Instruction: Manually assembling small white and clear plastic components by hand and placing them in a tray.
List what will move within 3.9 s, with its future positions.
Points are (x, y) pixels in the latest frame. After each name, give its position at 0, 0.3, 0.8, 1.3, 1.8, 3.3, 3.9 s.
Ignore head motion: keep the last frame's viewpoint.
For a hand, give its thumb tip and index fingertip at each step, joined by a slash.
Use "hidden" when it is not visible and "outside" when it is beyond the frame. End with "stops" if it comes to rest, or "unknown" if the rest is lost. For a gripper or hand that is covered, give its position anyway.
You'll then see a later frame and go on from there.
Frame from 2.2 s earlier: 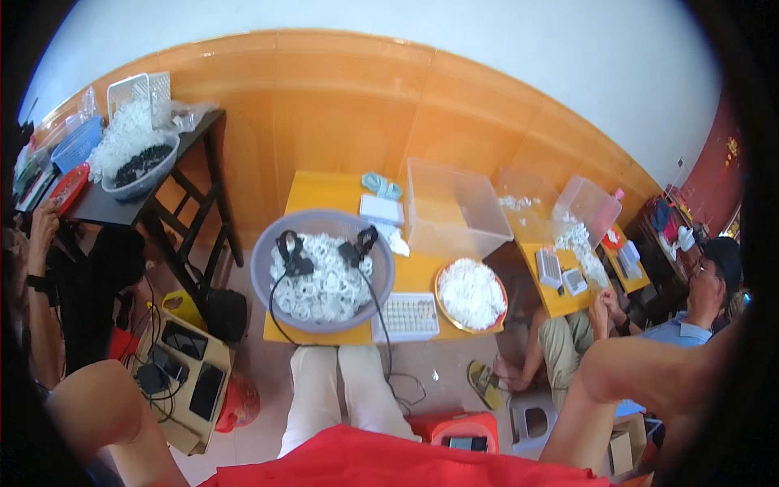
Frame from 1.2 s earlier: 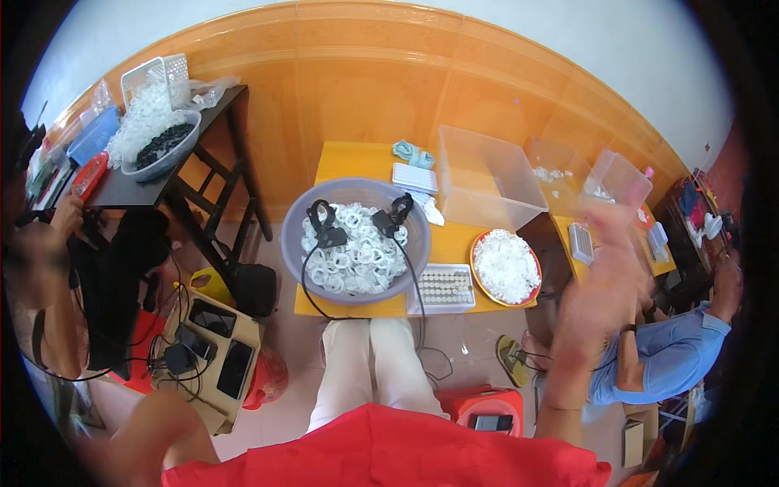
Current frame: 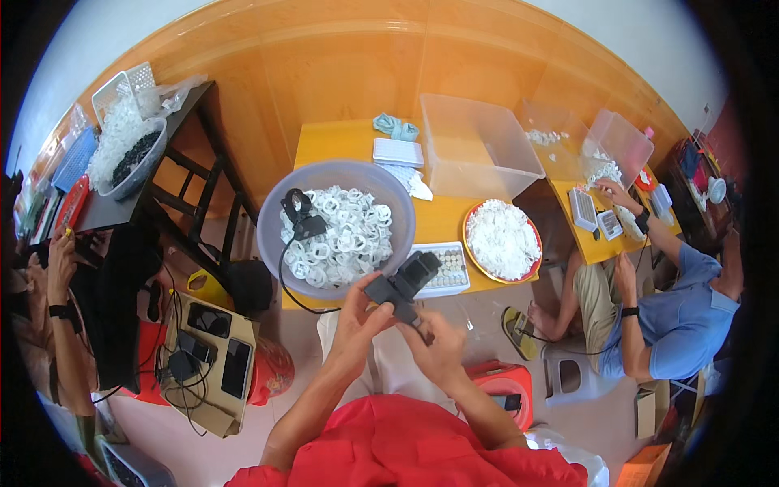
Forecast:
black wrist camera with strap: (400, 286) (413, 302) (436, 312) (430, 318) (423, 314) (426, 301) (444, 306)
left hand: (387, 305)/(375, 273) (402, 309)/(391, 291) (422, 323)/(405, 293) (404, 321)/(425, 317) (406, 320)/(430, 320) (420, 314)/(407, 289) (433, 327)/(418, 295)
right hand: (401, 326)/(412, 311) (434, 328)/(440, 308) (447, 315)/(439, 299) (456, 300)/(445, 291) (435, 306)/(434, 291) (458, 322)/(458, 308) (467, 319)/(457, 293)

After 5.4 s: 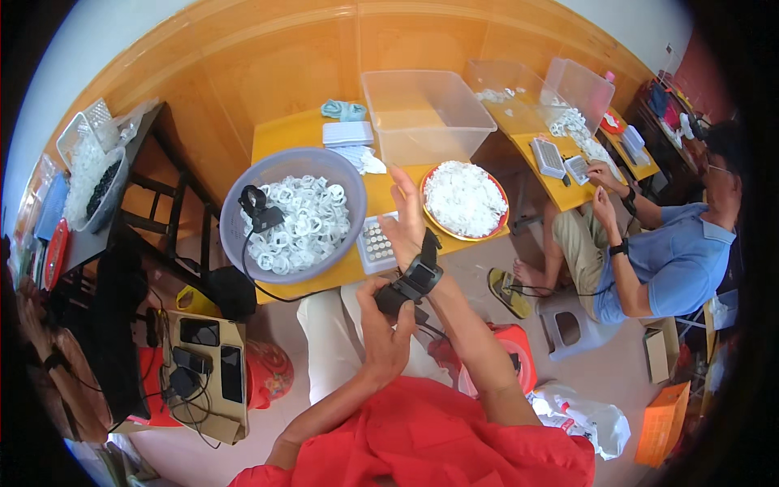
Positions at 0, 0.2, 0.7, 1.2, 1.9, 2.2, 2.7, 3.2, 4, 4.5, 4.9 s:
black wrist camera with strap: (409, 282) (442, 312) hidden hidden hidden hidden hidden hidden hidden hidden hidden
black wrist camera with strap: (259, 211) (259, 211) (259, 211) (262, 213) (295, 264) (321, 261) (329, 270) (321, 275) (275, 315) (268, 368) hidden
left hand: (413, 308)/(389, 283) (433, 331)/(415, 306) (272, 260)/(278, 255) (263, 197)/(250, 206) (286, 258)/(284, 259) (301, 277)/(300, 260) (313, 282)/(312, 240) (302, 257)/(307, 234) (260, 266)/(196, 223) (235, 238)/(248, 228) (273, 246)/(270, 232)
right hand: (384, 204)/(399, 167) (415, 170)/(397, 169) (428, 273)/(419, 276) (374, 335)/(372, 334) (310, 299)/(315, 252) (338, 286)/(338, 256) (341, 296)/(347, 258) (326, 301)/(335, 263) (289, 343)/(290, 303) (286, 385)/(280, 341) (347, 349)/(337, 322)

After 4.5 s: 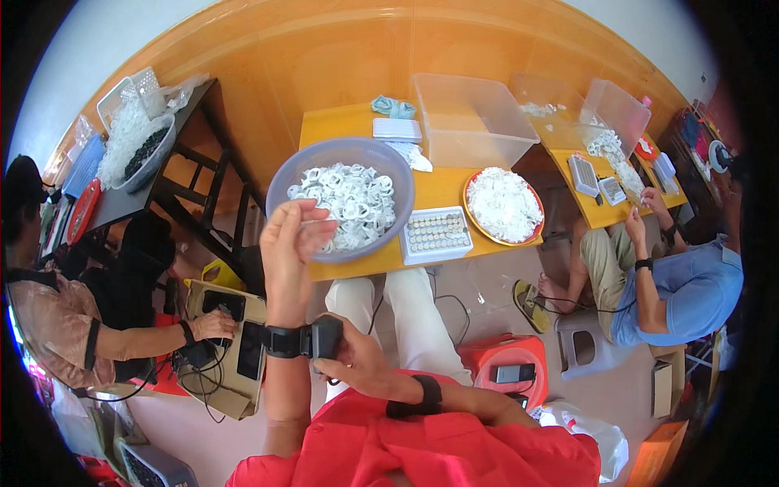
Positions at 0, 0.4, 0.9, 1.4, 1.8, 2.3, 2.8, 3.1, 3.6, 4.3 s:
clear round plastic housing: hidden hidden hidden (341, 208) (379, 254) (402, 271) (407, 273) (409, 278) stops
left hand: (290, 209)/(304, 201) (322, 224)/(320, 210) (351, 221)/(351, 204) (328, 203)/(338, 194) (363, 250)/(380, 239) (386, 261)/(408, 254) (395, 270)/(412, 263) (392, 272)/(409, 266) (403, 275)/(414, 266) (400, 277)/(412, 270)
right hand: (318, 360)/(318, 316) (380, 333)/(374, 306) (484, 253)/(483, 251) (469, 234)/(469, 229) (473, 229)/(472, 227) (434, 267)/(433, 258) (422, 279)/(420, 271) (427, 279)/(425, 270) (425, 282)/(426, 276) (422, 284)/(420, 276)

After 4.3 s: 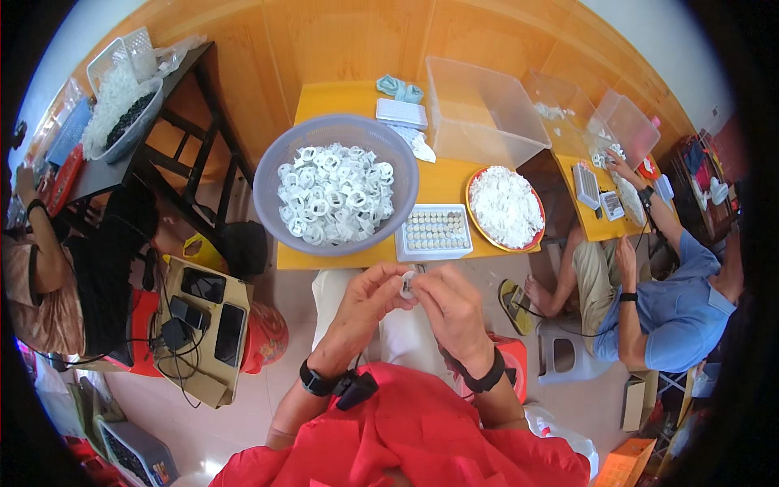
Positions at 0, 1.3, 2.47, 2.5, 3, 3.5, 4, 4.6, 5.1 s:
clear round plastic housing: (408, 285) (392, 289) (400, 294) (399, 294) (401, 294) (405, 289) (409, 294) (407, 290) (399, 287)
left hand: (397, 279)/(410, 272) (378, 283)/(392, 280) (389, 290)/(400, 280) (389, 290)/(399, 280) (395, 289)/(404, 282) (395, 285)/(407, 278) (400, 287)/(412, 282) (394, 284)/(408, 278) (384, 284)/(398, 275)
right hand: (420, 289)/(420, 282) (463, 233)/(466, 229) (415, 297)/(416, 295) (414, 297)/(415, 295) (410, 295)/(411, 292) (415, 291)/(417, 285) (415, 291)/(419, 283) (412, 287)/(415, 277) (406, 287)/(407, 274)

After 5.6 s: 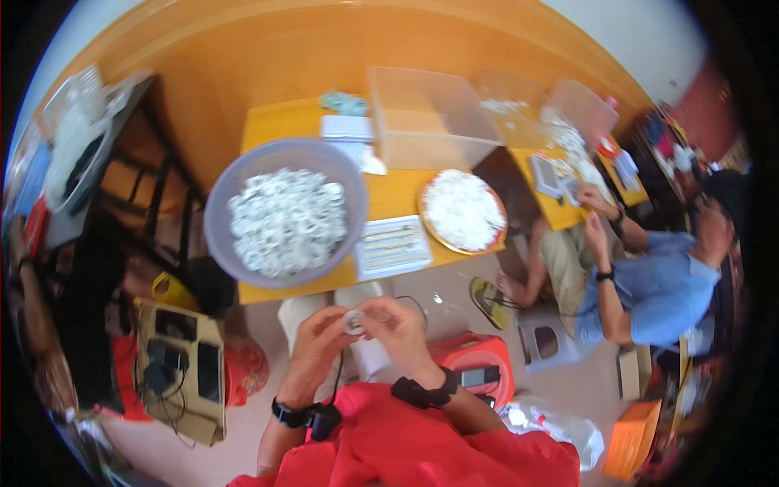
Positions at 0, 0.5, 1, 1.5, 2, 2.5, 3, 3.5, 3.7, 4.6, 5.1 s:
small white plastic cap: hidden hidden hidden (481, 217) (403, 280) (381, 290) (371, 294) (371, 316) (363, 323) stops
left hand: (344, 321)/(352, 311) (338, 319)/(347, 311) (338, 316)/(348, 309) (338, 319)/(348, 312) (345, 311)/(357, 303) (331, 314)/(344, 306) (328, 316)/(341, 307) (340, 323)/(351, 313) (343, 324)/(353, 314) stops
right hand: (366, 317)/(364, 305) (478, 237)/(478, 235) (471, 230)/(475, 223) (479, 219)/(481, 215) (412, 275)/(403, 268) (384, 294)/(377, 283) (377, 298)/(372, 292) (378, 319)/(372, 305) (371, 327)/(363, 317) stops

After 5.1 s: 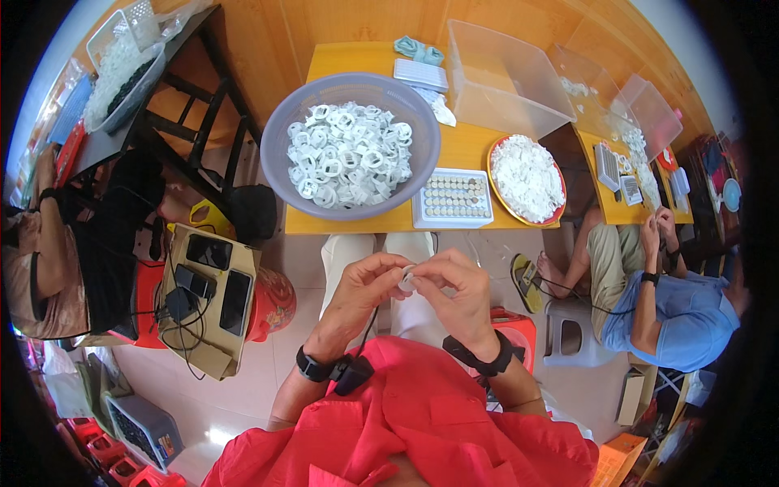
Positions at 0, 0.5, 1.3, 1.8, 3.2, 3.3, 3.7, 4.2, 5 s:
clear round plastic housing: (407, 280) (414, 272) (413, 269) (393, 268) (494, 74) stops
left hand: (399, 271)/(410, 264) (407, 271)/(414, 261) (412, 276)/(416, 265) (399, 270)/(403, 265) (388, 254)/(394, 246) (386, 255)/(393, 247) (367, 242)/(373, 235) (333, 244)/(330, 221) (352, 241)/(351, 208)
right hand: (418, 281)/(415, 271) (419, 277)/(423, 265) (422, 269)/(424, 263) (414, 271)/(420, 267) (504, 213)/(509, 210) (505, 213)/(508, 211) (504, 227)/(506, 224) (508, 114)/(513, 97) (486, 117)/(489, 110)

